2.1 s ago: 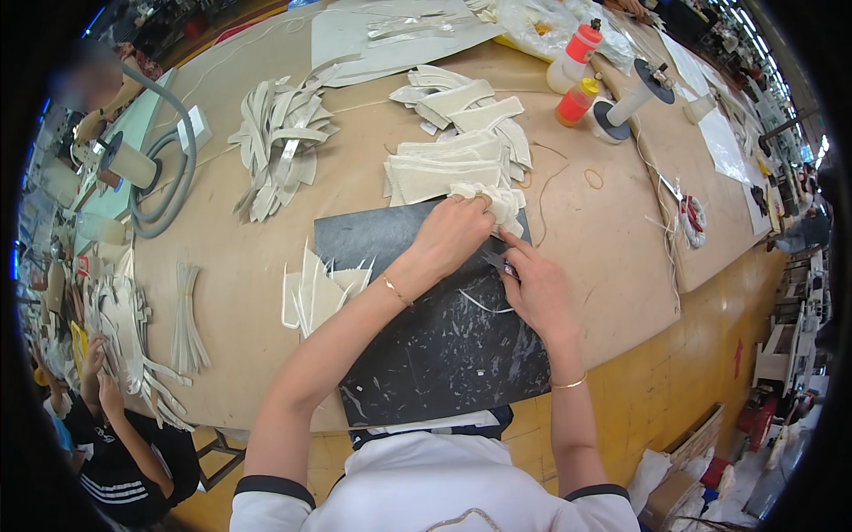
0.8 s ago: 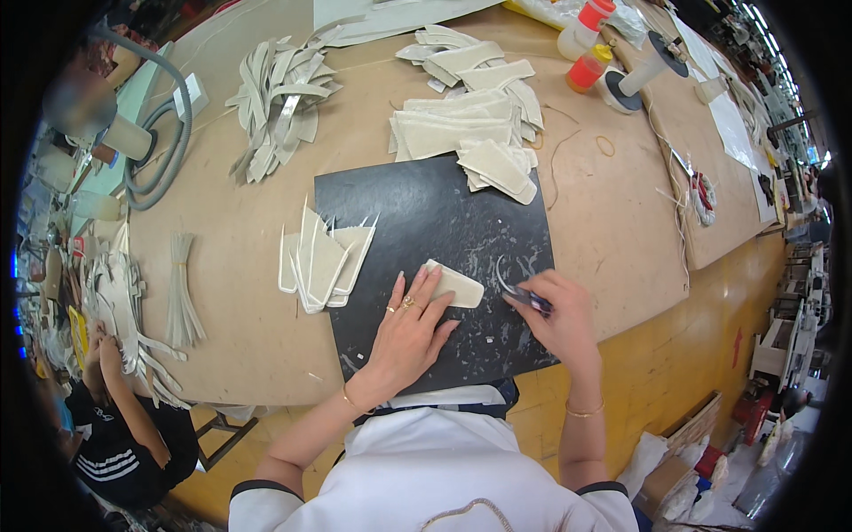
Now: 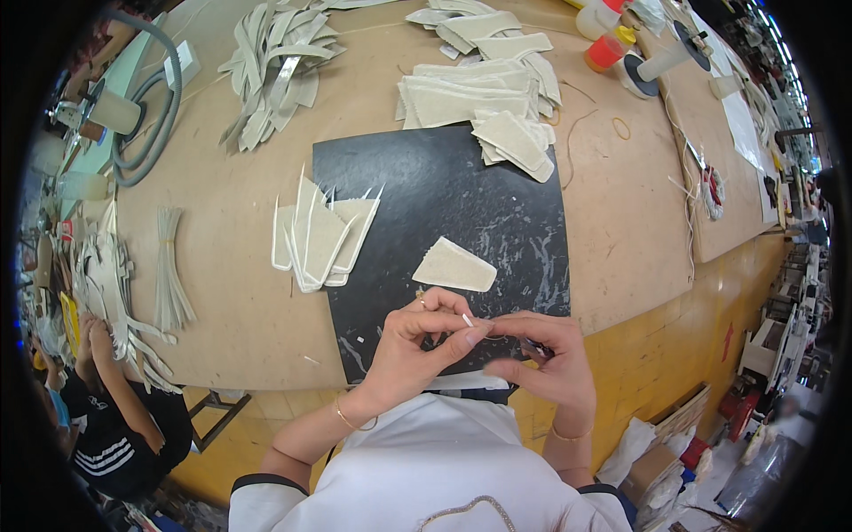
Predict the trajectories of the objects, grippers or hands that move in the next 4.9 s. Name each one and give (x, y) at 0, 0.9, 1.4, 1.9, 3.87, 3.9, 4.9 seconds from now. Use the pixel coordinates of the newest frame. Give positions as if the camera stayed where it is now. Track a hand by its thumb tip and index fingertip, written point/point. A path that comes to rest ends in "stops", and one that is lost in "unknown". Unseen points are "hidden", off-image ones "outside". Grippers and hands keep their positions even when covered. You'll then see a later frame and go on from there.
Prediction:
blue-handled thread snips: (532, 348) (509, 321) (491, 284) (490, 271) (488, 275) (488, 274) (531, 291)
thin white tape strip: (470, 322) (455, 326) (453, 259) (451, 257) (452, 261) (452, 262) (478, 269)
left hand: (475, 337)/(484, 324) (430, 327)/(447, 310) (428, 273)/(424, 269) (433, 255)/(426, 252) (429, 295)/(443, 274) (433, 301)/(447, 276) (439, 308)/(456, 260)
right hand: (487, 358)/(487, 327) (474, 335)/(473, 336) (462, 283)/(471, 290) (468, 265)/(482, 282) (467, 266)/(487, 288) (466, 264)/(487, 285) (507, 287)/(522, 307)

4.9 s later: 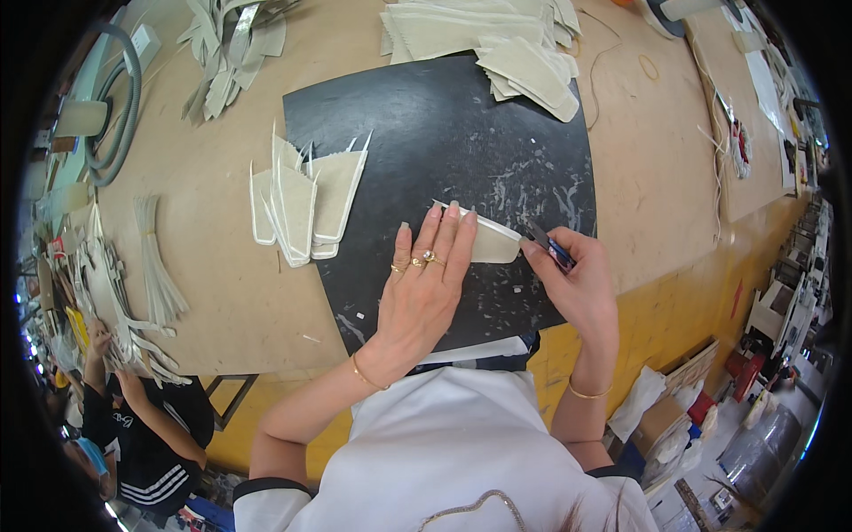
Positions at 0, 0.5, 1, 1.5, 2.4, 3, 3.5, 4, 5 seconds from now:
blue-handled thread snips: (552, 249) (552, 248) (552, 247) (549, 250) (558, 247) (559, 255) (554, 251) (548, 233) (511, 266)
left hand: (448, 269)/(465, 215) (446, 267)/(462, 218) (449, 273)/(497, 231) (450, 272)/(475, 219) (477, 248)/(473, 216) (473, 248)/(475, 217) (473, 274)/(503, 234) (438, 261)/(487, 216) (459, 256)/(487, 218)
right hand: (526, 244)/(542, 267) (530, 245)/(546, 268) (528, 245)/(544, 265) (527, 246)/(542, 265) (532, 240)/(542, 260) (538, 252)/(546, 266) (536, 252)/(549, 268) (528, 228)/(536, 231) (515, 270)/(506, 230)

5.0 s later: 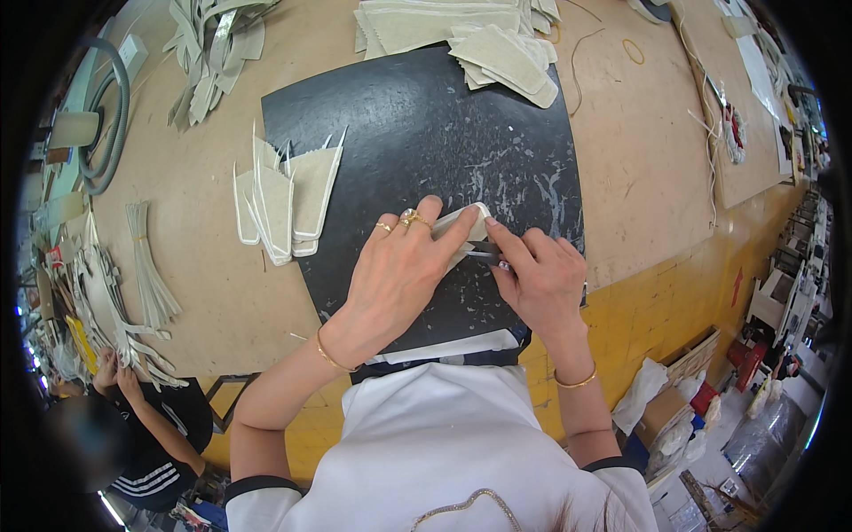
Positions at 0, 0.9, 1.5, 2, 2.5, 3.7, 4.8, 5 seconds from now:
blue-handled thread snips: (495, 258) (558, 251) (500, 196) (497, 209) (506, 222) (500, 214) (499, 213) (489, 220)
thin white tape strip: (483, 211) (492, 207) (477, 200) (457, 195) (459, 201) (454, 205) stops
left hand: (442, 249)/(468, 209) (446, 236)/(433, 196) (441, 246)/(445, 205) (455, 241)/(440, 201) (440, 233)/(437, 198) (436, 240)/(432, 206) stops
right hand: (501, 262)/(488, 221) (539, 252)/(550, 222) (479, 210)/(499, 192) (469, 198)/(498, 220) (477, 210)/(505, 230) (471, 209)/(491, 223) (473, 212)/(493, 224) (469, 218)/(494, 226)

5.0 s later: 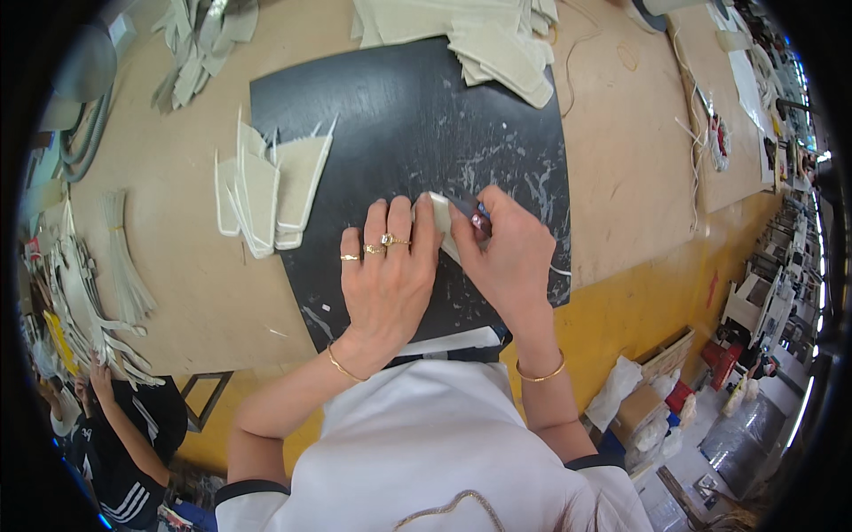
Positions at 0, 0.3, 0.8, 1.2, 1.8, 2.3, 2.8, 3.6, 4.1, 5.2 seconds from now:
beige tapered fabric piece: (445, 226) (435, 225) (440, 222) (444, 234) (446, 232) (448, 234) (441, 233) (440, 231) (446, 232) (411, 191)
blue-handled thread snips: (477, 217) (467, 208) (474, 207) (475, 225) (518, 224) (513, 223) (507, 224) (520, 227) (591, 242) (471, 155)
thin white tape strip: (441, 199) (429, 198) (439, 200) (438, 211) (454, 213) (456, 214) (448, 214) (468, 215) (526, 229) (453, 127)
left hand: (427, 238)/(421, 201) (424, 241)/(437, 203) (428, 243)/(423, 195) (444, 269)/(426, 212) (443, 271)/(427, 220) (449, 266)/(424, 209) (461, 266)/(462, 215) (470, 270)/(478, 218) (467, 267)/(491, 222) (429, 239)/(410, 186)
right hand: (457, 213)/(481, 223) (456, 211)/(480, 223) (462, 212)/(482, 215) (463, 226)/(478, 221) (496, 222)/(515, 224) (494, 224)/(511, 219) (496, 228)/(509, 223) (508, 229)/(522, 230) (580, 246)/(593, 258) (463, 168)/(458, 137)

